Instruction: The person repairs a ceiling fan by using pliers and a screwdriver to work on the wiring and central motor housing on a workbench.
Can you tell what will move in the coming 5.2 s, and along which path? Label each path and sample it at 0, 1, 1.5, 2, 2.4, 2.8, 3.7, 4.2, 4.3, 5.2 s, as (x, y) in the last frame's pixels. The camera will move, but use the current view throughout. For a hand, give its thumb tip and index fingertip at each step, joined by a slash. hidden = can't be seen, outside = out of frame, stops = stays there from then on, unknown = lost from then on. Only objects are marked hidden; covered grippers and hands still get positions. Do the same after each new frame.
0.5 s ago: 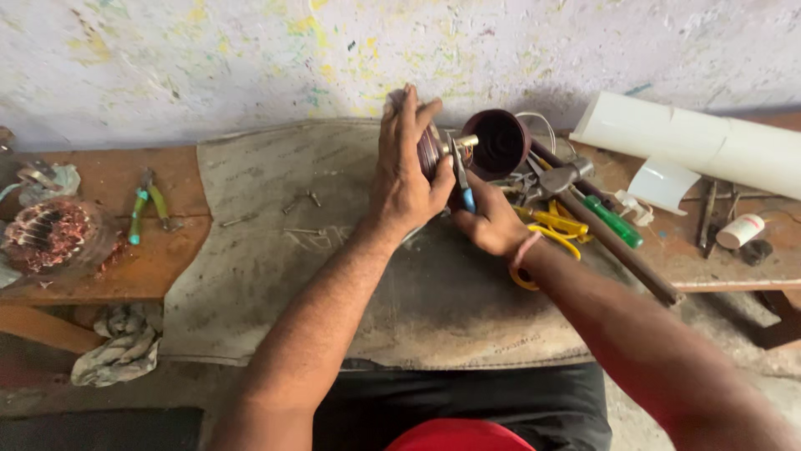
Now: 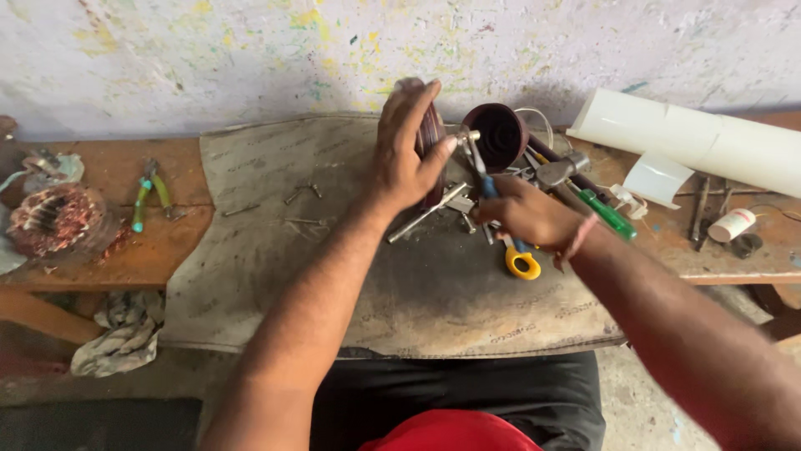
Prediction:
maroon ceiling fan motor housing: (429, 143) (398, 117) (395, 140) (411, 160) (404, 152) (413, 154) (411, 155) (416, 158) (416, 159) (409, 146)
blue-handled pliers: (484, 179) (450, 257) (450, 257) (450, 257) (446, 257) (451, 260) (450, 143) (451, 143) (452, 144) (461, 157)
left hand: (448, 140)/(433, 86) (369, 58)/(382, 47) (361, 59)/(380, 90) (431, 120)/(430, 109) (410, 100)/(407, 99) (423, 97)/(420, 96) (421, 118)/(417, 112) (425, 119)/(421, 113) (426, 120)/(421, 112) (436, 129)/(429, 118)
right hand: (485, 210)/(481, 199) (412, 199)/(429, 165) (399, 184)/(415, 183) (429, 129)/(453, 126) (457, 288)/(460, 257) (470, 280)/(467, 256) (438, 180)/(436, 154) (441, 174)/(440, 165) (443, 172)/(453, 152) (449, 187)/(438, 168)

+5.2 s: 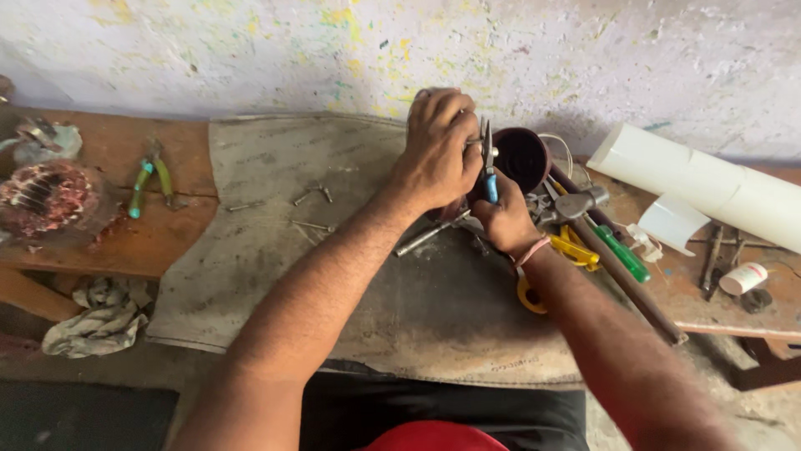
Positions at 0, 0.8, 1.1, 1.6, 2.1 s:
left hand: (476, 147)/(471, 135) (481, 153)/(477, 138) (482, 154)/(479, 137) (478, 158)/(475, 141) (487, 160)/(482, 140)
right hand: (476, 205)/(467, 185) (480, 222)/(472, 212) (497, 218)/(487, 221) (478, 212)/(469, 195) (476, 216)/(469, 200)

